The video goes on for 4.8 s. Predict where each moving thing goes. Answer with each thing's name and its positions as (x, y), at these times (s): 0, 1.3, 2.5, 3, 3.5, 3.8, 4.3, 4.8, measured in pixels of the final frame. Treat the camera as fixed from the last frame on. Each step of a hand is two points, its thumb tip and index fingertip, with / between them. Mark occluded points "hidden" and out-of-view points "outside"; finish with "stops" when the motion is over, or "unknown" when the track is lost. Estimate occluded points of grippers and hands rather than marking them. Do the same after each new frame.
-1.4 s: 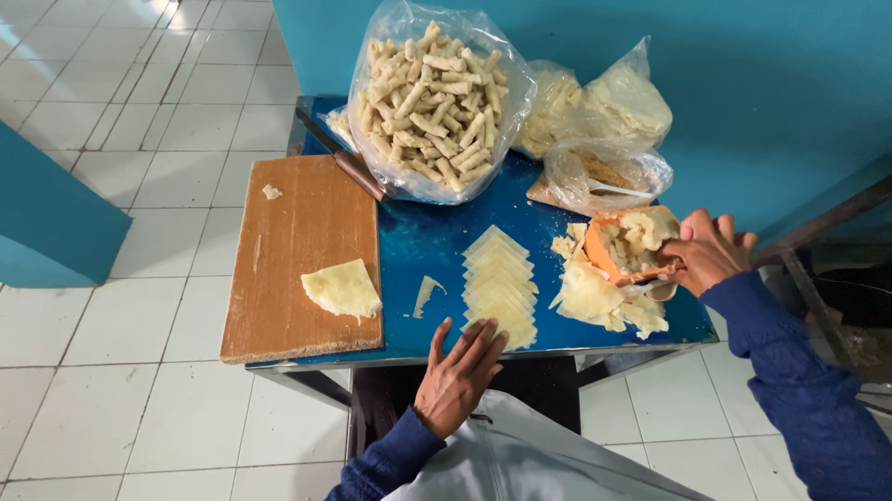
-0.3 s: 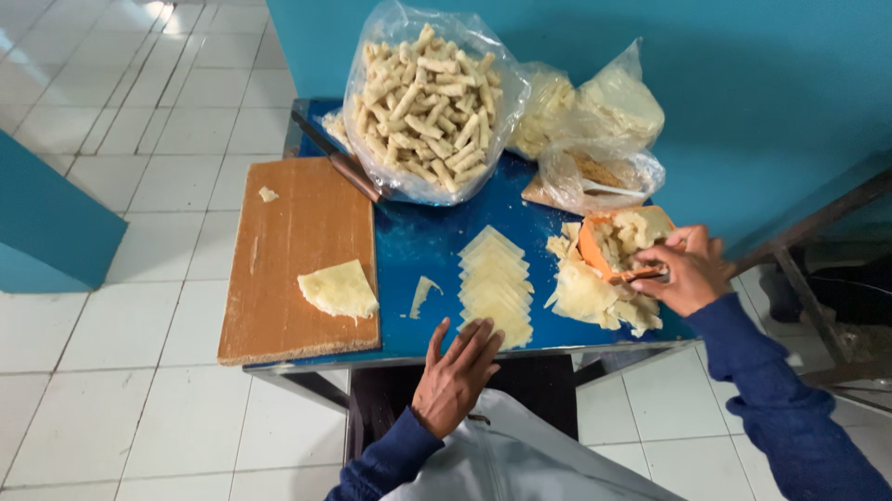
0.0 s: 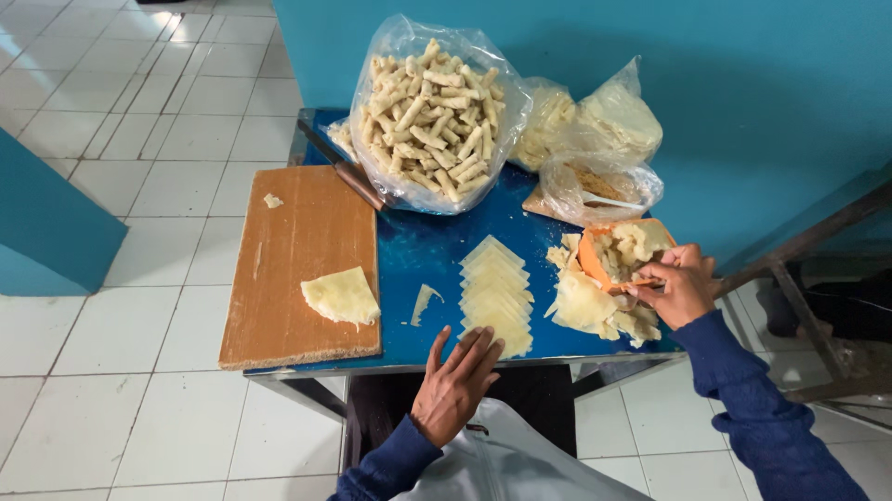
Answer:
left hand: (495, 380)/(500, 341) (501, 376)/(493, 329) (516, 380)/(494, 344) (515, 364)/(494, 311) (507, 338)/(489, 291) (504, 329)/(489, 302) (511, 325)/(487, 297) (507, 306)/(487, 267)
right hand: (629, 293)/(639, 276) (553, 332)/(511, 309) (553, 324)/(509, 297) (555, 301)/(503, 273) (555, 295)/(510, 273) (546, 297)/(501, 276) (546, 270)/(508, 247) (539, 252)/(507, 229)

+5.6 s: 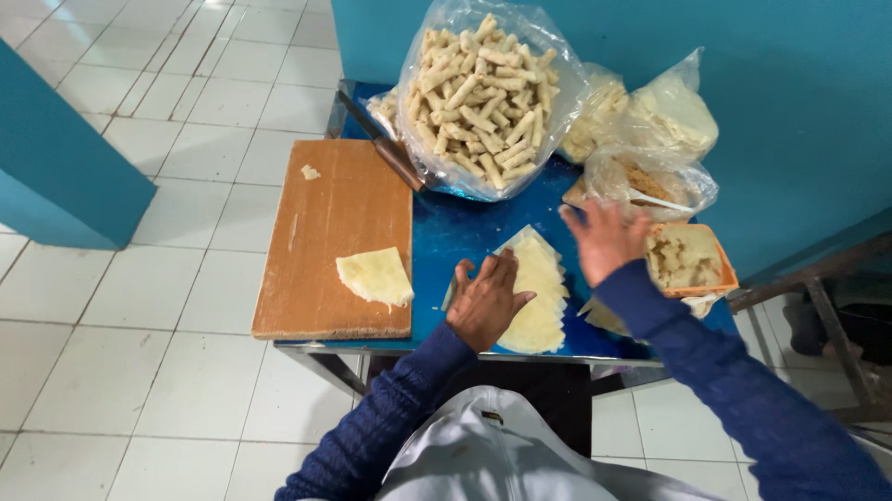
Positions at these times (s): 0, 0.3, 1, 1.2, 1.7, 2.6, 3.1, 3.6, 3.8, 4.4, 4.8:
white plastic spoon: (656, 202) (656, 202) (656, 202) (656, 202) (656, 202) (650, 204) (647, 199) (641, 203) (652, 204) (664, 204) (601, 278)
left hand: (533, 295)/(514, 255) (529, 298)/(514, 258) (525, 295)/(510, 255) (521, 297)/(509, 259) (523, 299)/(509, 260) (505, 330)/(487, 310) (504, 333)/(489, 322) (499, 328)/(494, 327) (495, 327)/(495, 323) (495, 331)/(492, 303) (497, 330)/(489, 294)
right hand: (593, 235)/(566, 213) (731, 304)/(694, 247) (726, 346)/(698, 291) (700, 337)/(693, 276) (745, 321)/(721, 278) (667, 207)/(670, 207) (672, 202)/(674, 202) (653, 202)/(653, 202) (673, 204)/(670, 200) (691, 211)/(682, 205) (643, 292)/(629, 279)

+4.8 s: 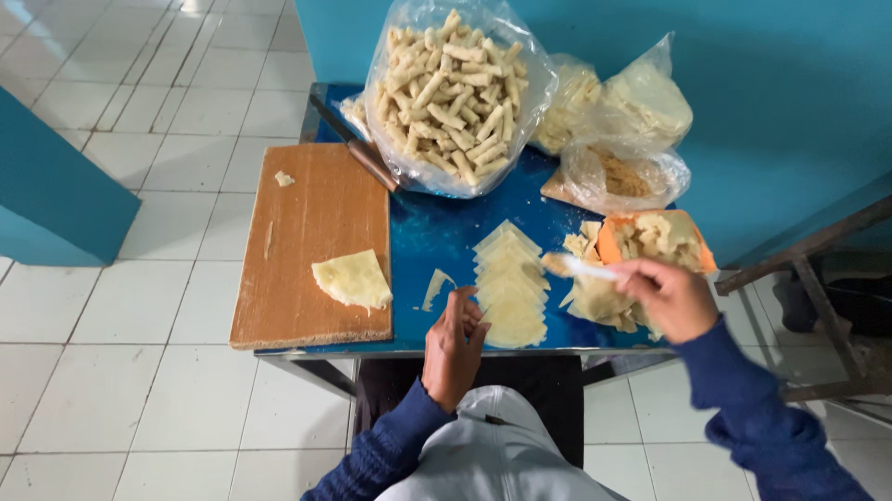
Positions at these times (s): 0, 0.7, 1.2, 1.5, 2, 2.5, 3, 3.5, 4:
white plastic spoon: (585, 269) (526, 330) (548, 312) (648, 188) (652, 198) stops
left hand: (486, 325)/(475, 291) (481, 341)/(470, 305) (477, 337)/(478, 325) (480, 333)/(480, 332) (490, 333)/(488, 332) (490, 332)/(487, 332) (504, 327)/(495, 325) (510, 353)/(509, 329) (507, 320)/(506, 319)
right hand: (629, 279)/(614, 268) (581, 344)/(561, 329) (609, 323)/(590, 308) (675, 192)/(670, 192) (551, 338)/(553, 319) (545, 333)/(549, 325) (542, 332)/(537, 318) (537, 332)/(535, 326) (527, 327)/(519, 316)

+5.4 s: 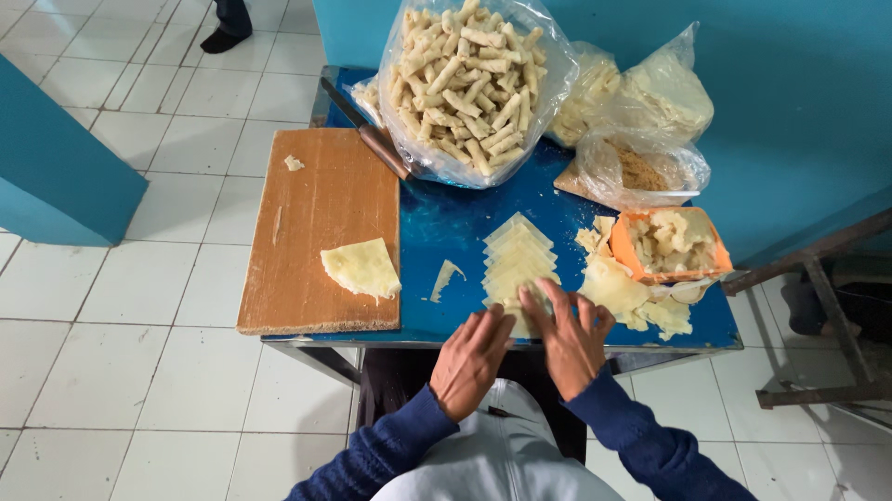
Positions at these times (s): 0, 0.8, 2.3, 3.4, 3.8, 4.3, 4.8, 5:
white plastic spoon: (669, 195) (669, 195) (651, 194) (662, 184) (560, 300) (532, 321) (591, 296) (657, 192)
thin pale pastry wrapper: (517, 306) (538, 198) hidden hidden hidden hidden hidden hidden
left hand: (510, 346)/(510, 317) (531, 366)/(535, 318) (491, 323)/(479, 305) (486, 316)/(486, 301) (490, 321)/(489, 300) (496, 316)/(494, 293) (502, 321)/(499, 294) (505, 334)/(498, 299)
right hand: (551, 321)/(522, 292) (541, 200)/(550, 154) (670, 191)/(671, 194) (687, 200)/(685, 198) (598, 313)/(594, 304) (581, 340)/(568, 326) (635, 322)/(629, 311) (690, 212)/(688, 214)

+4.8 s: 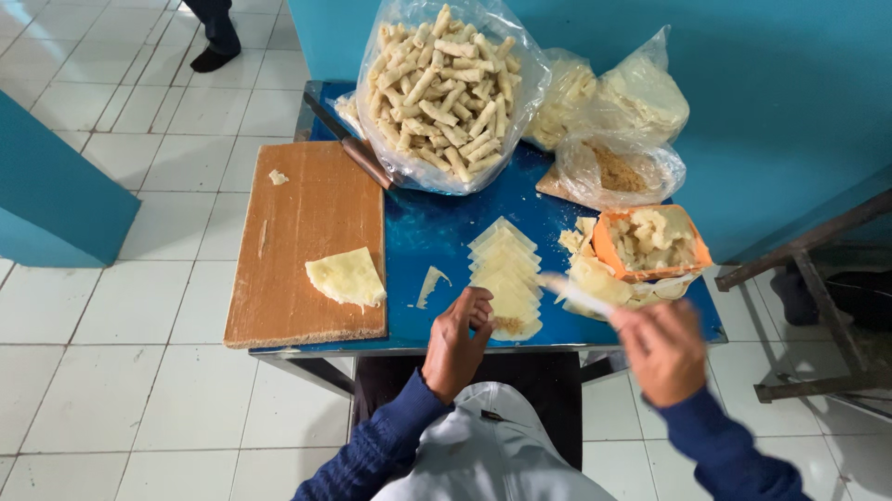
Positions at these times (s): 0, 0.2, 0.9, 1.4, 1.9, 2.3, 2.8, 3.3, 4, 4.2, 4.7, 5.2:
white plastic spoon: (578, 296) (638, 191) stops
thin pale pastry wrapper: (510, 319) (510, 319) (512, 319) (513, 320) (513, 320) (510, 319) (508, 306) (508, 310) (507, 302) (507, 300) (505, 296) (500, 281)
left hand: (493, 325)/(489, 298) (496, 338)/(488, 303) (496, 344)/(498, 310) (500, 345)/(500, 313) (503, 345)/(502, 311) (505, 346)/(502, 314) (496, 312)/(497, 308) (506, 321)/(500, 314) (499, 309)/(499, 305) (504, 315)/(499, 300) (498, 330)/(495, 303) (519, 353)/(516, 307)
right hand: (623, 321)/(617, 310) (673, 210)/(671, 211) (544, 329)/(545, 320) (542, 327)/(548, 317) (537, 323)/(538, 309) (530, 333)/(526, 321) (522, 306)/(518, 298) (518, 320)/(516, 309) (514, 313)/(516, 300) (517, 308)/(515, 298) (532, 308)/(505, 279) (511, 288)/(496, 248)

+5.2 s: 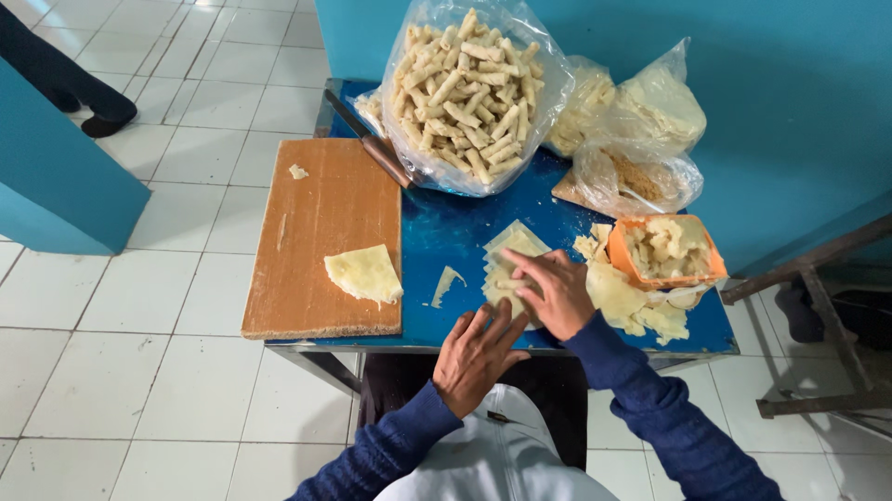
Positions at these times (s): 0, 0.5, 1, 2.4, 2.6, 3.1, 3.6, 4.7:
white plastic spoon: (645, 203) (639, 201) (634, 199) (646, 187) (644, 191) (646, 193) (556, 288) (535, 314)
thin pale pastry wrapper: (511, 284) (562, 37) hidden hidden hidden hidden hidden hidden
left hand: (526, 357)/(526, 311) (527, 359)/(532, 310) (526, 360)/(531, 313) (487, 311)/(485, 306) (487, 310)/(487, 303) (487, 312)/(485, 300) (489, 313)/(487, 294) (497, 313)/(494, 292)
right hand: (520, 292)/(507, 251) (558, 28)/outside (647, 198)/(653, 198) (663, 194)/(661, 188) (663, 197)/(660, 193) (661, 194)/(660, 190) (590, 299)/(581, 291) (573, 330)/(560, 313)

